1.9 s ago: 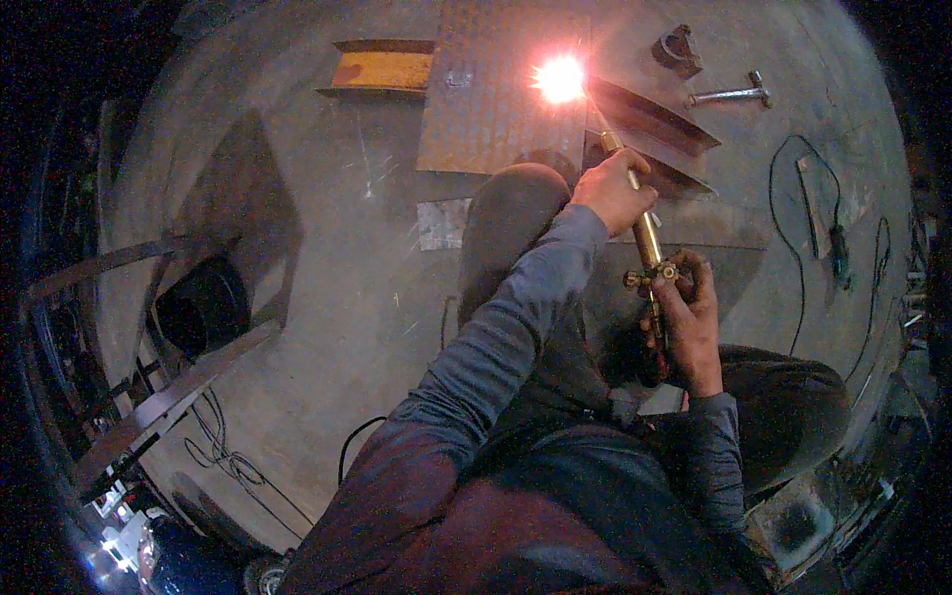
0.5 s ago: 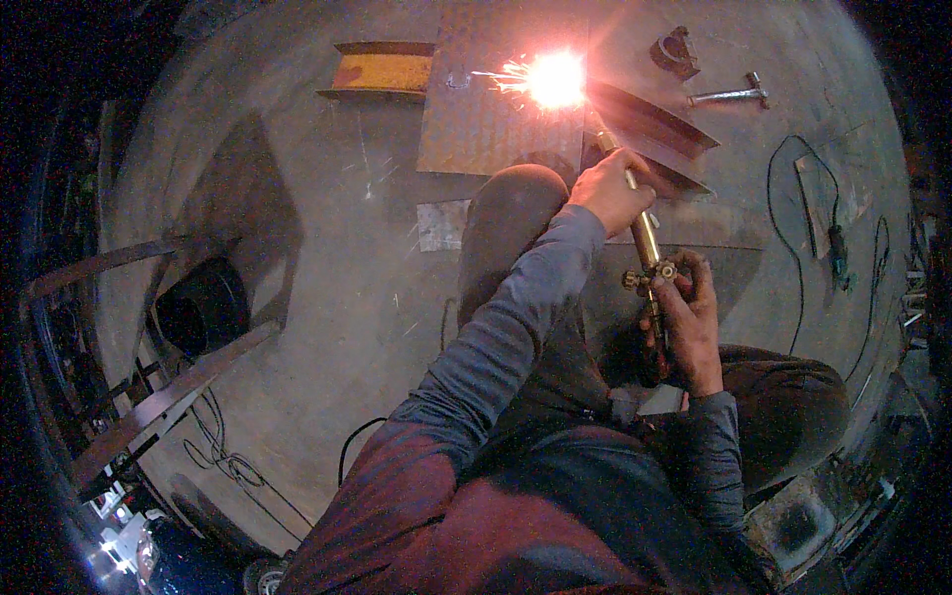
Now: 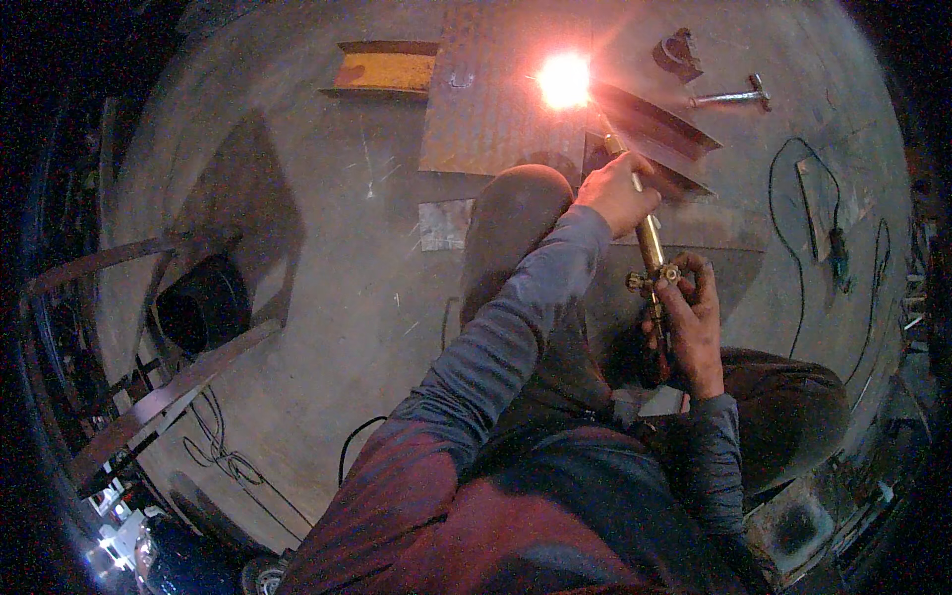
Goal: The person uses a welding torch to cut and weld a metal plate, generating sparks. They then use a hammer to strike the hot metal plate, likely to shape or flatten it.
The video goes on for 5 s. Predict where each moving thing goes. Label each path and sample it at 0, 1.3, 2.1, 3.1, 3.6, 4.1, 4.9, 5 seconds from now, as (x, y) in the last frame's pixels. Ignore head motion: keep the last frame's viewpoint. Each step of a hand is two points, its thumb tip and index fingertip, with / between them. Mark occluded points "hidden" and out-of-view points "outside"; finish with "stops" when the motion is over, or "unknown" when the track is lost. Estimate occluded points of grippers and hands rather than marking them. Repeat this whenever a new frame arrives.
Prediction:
brass cutting torch: (649, 239) (647, 240) (647, 240) (644, 240) (646, 239) (723, 187) (804, 214) (797, 204)
left hand: (655, 196)/(644, 176) (652, 194)/(640, 175) (653, 194)/(642, 177) (651, 192)/(637, 172) (654, 192)/(642, 175) (731, 267)/(705, 274) (595, 218)/(596, 226) (557, 207)/(563, 214)
right hand: (664, 282)/(676, 263) (662, 279)/(673, 260) (662, 282)/(675, 261) (661, 279)/(673, 258) (661, 280)/(675, 258) (762, 262)/(760, 240) (780, 289)/(766, 289) (778, 289)/(764, 289)

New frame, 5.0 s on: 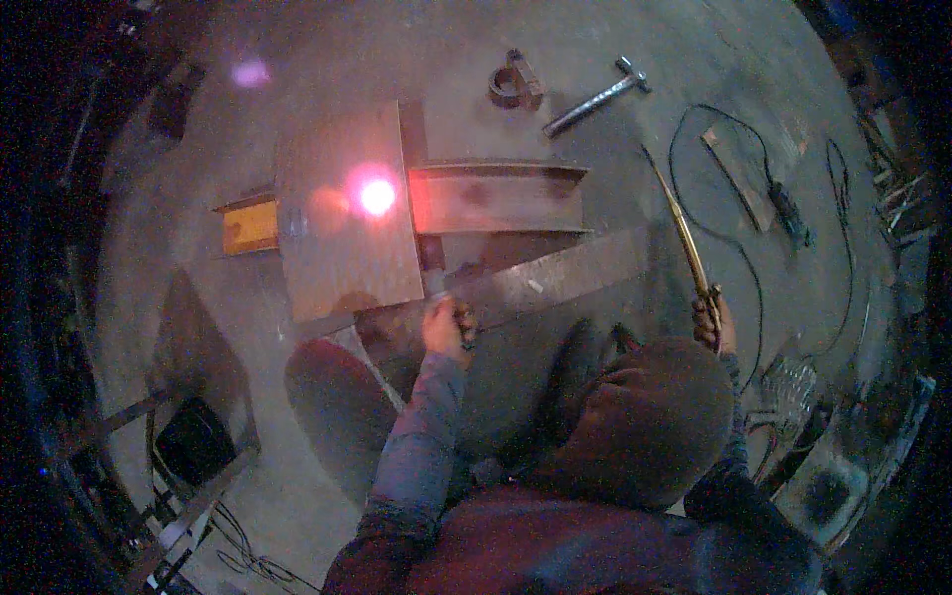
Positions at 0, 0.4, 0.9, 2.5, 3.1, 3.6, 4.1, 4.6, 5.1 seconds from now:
brass cutting torch: (689, 250) (540, 240) stops
steel checker plate: (347, 211) (354, 197) (333, 237) (342, 214) (346, 212) (346, 210) (354, 211) (363, 211) (359, 227)
ball-peen hammer: (601, 98) (601, 98) (571, 117) (389, 189) (398, 182) (392, 188) (430, 183) (619, 236) (620, 240)
left hand: (444, 295)/(454, 298) (377, 302)/(395, 300) (381, 288)/(393, 294) (404, 264)/(399, 263) (406, 257)/(402, 258) (404, 255)/(399, 257) (408, 257)/(410, 262) (357, 133)/(338, 136) (393, 101)/(383, 99)
right hand: (716, 290)/(699, 296) (722, 277)/(728, 272) (576, 101)/(600, 101) (432, 183)/(424, 155) (435, 175)/(431, 150) (435, 180)/(429, 153) (463, 185)/(455, 158) (626, 263)/(630, 245) (611, 280)/(613, 263)

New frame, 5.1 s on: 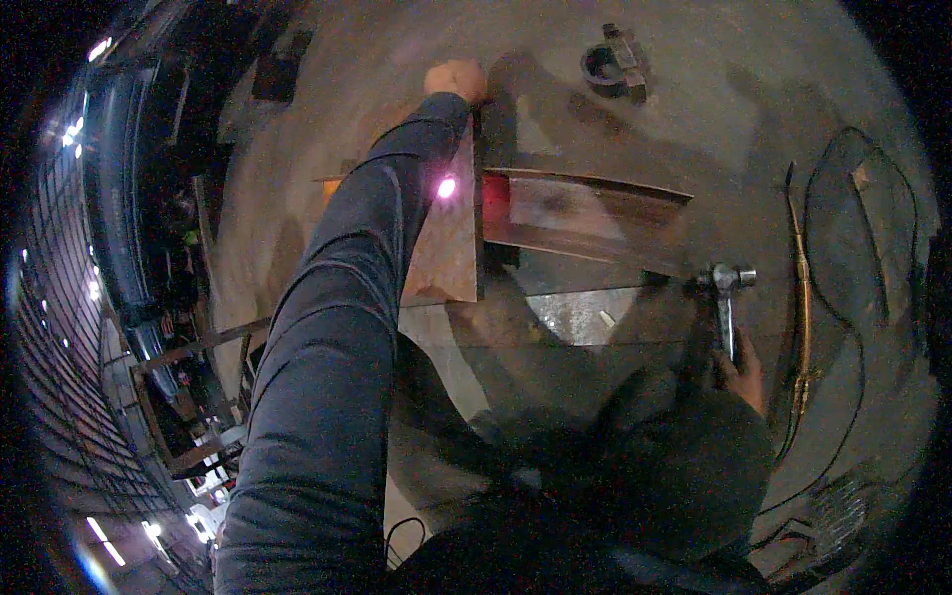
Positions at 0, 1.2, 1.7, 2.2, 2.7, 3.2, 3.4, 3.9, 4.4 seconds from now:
steel checker plate: (445, 216) (317, 329) (329, 344) (365, 333) (369, 309) (359, 322) (355, 318) (353, 307) (349, 304)
ball-peen hammer: (726, 320) (728, 70) (403, 296) (421, 313) (483, 312) (476, 332) (437, 314) (457, 333) (458, 328)
left hand: (482, 80)/(474, 77) (333, 368)/(274, 343) (394, 375)/(324, 358) (427, 372)/(385, 356) (390, 337)/(393, 342) (356, 342)/(369, 341) (360, 342)/(375, 343) (361, 332)/(376, 338) (356, 330)/(368, 336)
right hand: (719, 355)/(733, 330) (765, 153)/(757, 129) (429, 331)/(425, 285) (448, 348)/(431, 303) (497, 324)/(493, 297) (485, 342)/(481, 310) (461, 348)/(456, 311) (476, 345)/(476, 316) (467, 345)/(477, 320)

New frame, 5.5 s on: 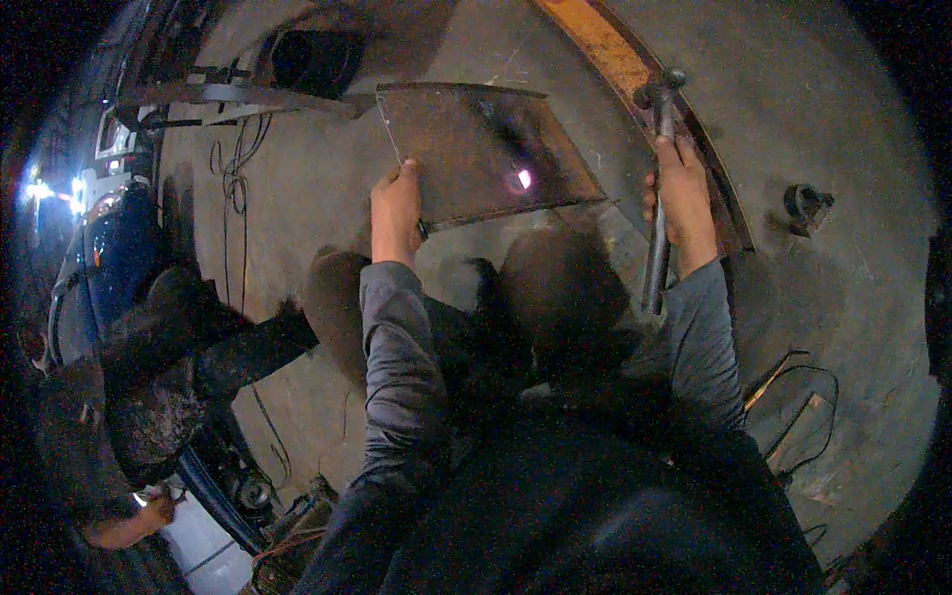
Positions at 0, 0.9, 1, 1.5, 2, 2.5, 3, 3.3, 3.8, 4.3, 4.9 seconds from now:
steel checker plate: (479, 153) (501, 165) (513, 166) (527, 162) (536, 154) (537, 156) (521, 163) (503, 126) (502, 112) (506, 93) (504, 103)
ball-peen hammer: (663, 156) (682, 154) (682, 150) (632, 147) (639, 148) (636, 178) (629, 192) (624, 189) (608, 146) (568, 173) (565, 175)
left hand: (408, 160)/(413, 167) (443, 213)/(431, 223) (453, 219)/(443, 229) (469, 222)/(465, 233) (494, 227)/(487, 231) (497, 243)/(488, 250) (491, 240)/(491, 246) (445, 166)/(449, 180) (456, 125)/(449, 118) (475, 115)/(465, 106) (475, 131)/(468, 121)
right hand: (657, 139)/(654, 138) (675, 128)/(673, 134) (669, 127)/(667, 133) (615, 131)/(622, 137) (618, 141)/(626, 139) (621, 183)/(639, 167) (621, 207)/(633, 192) (615, 199)/(626, 184) (599, 182)/(615, 159) (573, 189)/(589, 168) (572, 197)/(587, 176)

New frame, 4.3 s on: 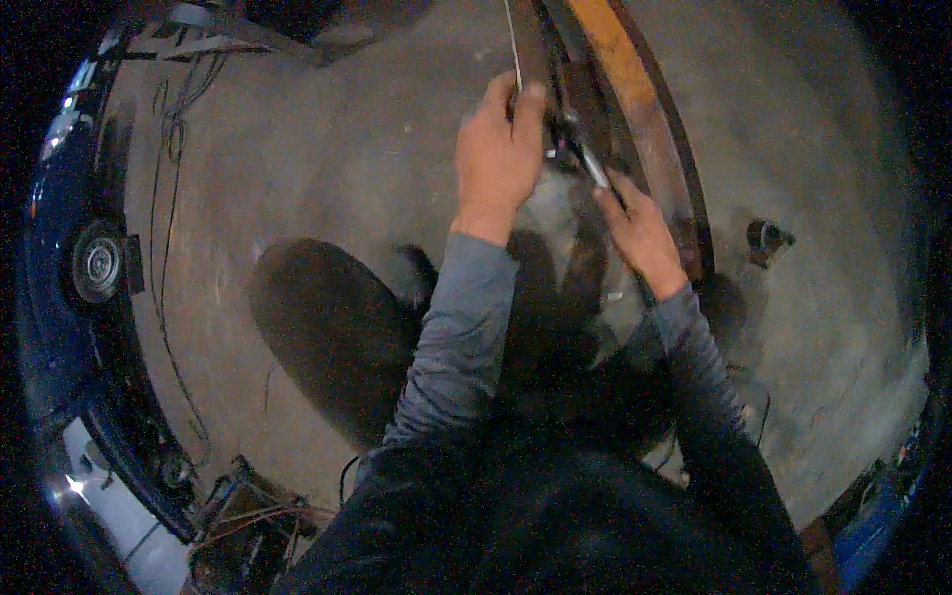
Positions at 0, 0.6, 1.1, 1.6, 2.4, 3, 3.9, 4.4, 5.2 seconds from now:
steel checker plate: (546, 74) (538, 84) (496, 125) (506, 148) stops
ball-peen hammer: (593, 168) (586, 170) (626, 157) (679, 192) (769, 319) (758, 335) (769, 337) (762, 349) (561, 246)
dark metal ring bracket: (768, 241) (768, 241) (768, 241) (768, 241) (768, 241) (764, 243) (462, 148) (497, 179) (495, 183)
left hand: (540, 89)/(514, 76) (530, 104)/(510, 93) (438, 157)/(424, 158) (432, 203)/(424, 207) (724, 257)/(726, 250) (760, 234)/(750, 221) (445, 153)/(431, 145) (474, 185)/(463, 176) (480, 192)/(467, 191)
right hand: (600, 185)/(611, 167) (595, 192)/(605, 175) (628, 170)/(622, 174) (681, 166)/(678, 175) (755, 329)/(766, 323) (757, 342)/(759, 338) (772, 356)/(772, 341) (761, 355)/(767, 347) (553, 223)/(555, 221)

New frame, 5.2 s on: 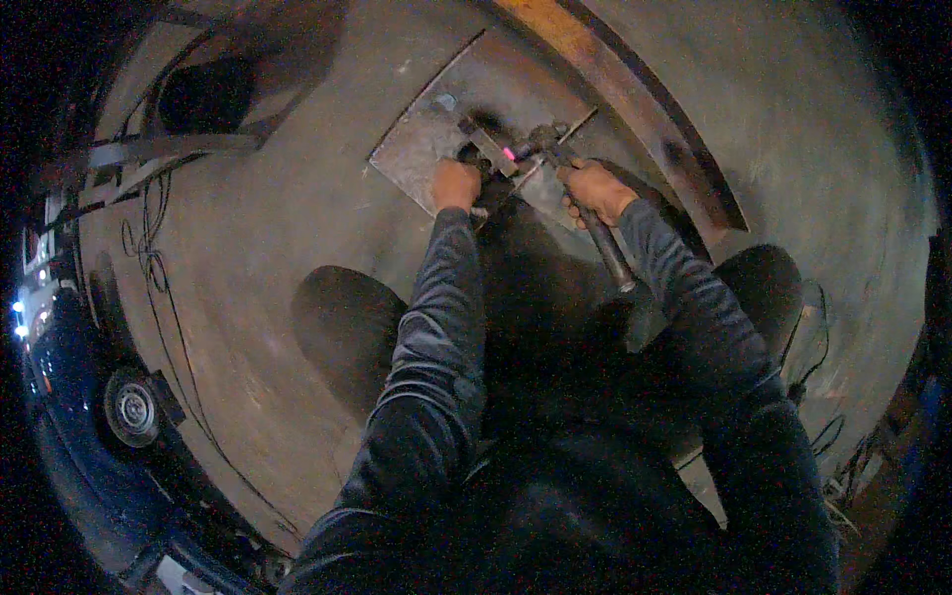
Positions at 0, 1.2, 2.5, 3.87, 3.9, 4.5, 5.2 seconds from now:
ball-peen hammer: (574, 186) (580, 173) (583, 195) (565, 211) (568, 203) (563, 176) (556, 196)
dark metal ring bracket: (483, 152) (460, 167) (494, 159) (493, 159) (497, 156) (463, 148) (491, 165)
left hand: (472, 167)/(458, 172) (457, 188)/(445, 188) (476, 176)/(470, 186) (478, 169)/(471, 184) (476, 168)/(469, 183) (445, 166)/(434, 174) (483, 181)/(479, 190)
right hand: (556, 164)/(558, 164) (558, 171)/(558, 176) (571, 197)/(565, 211) (542, 203)/(543, 215) (541, 204)/(543, 216) (547, 162)/(549, 177) (548, 180)/(550, 190)

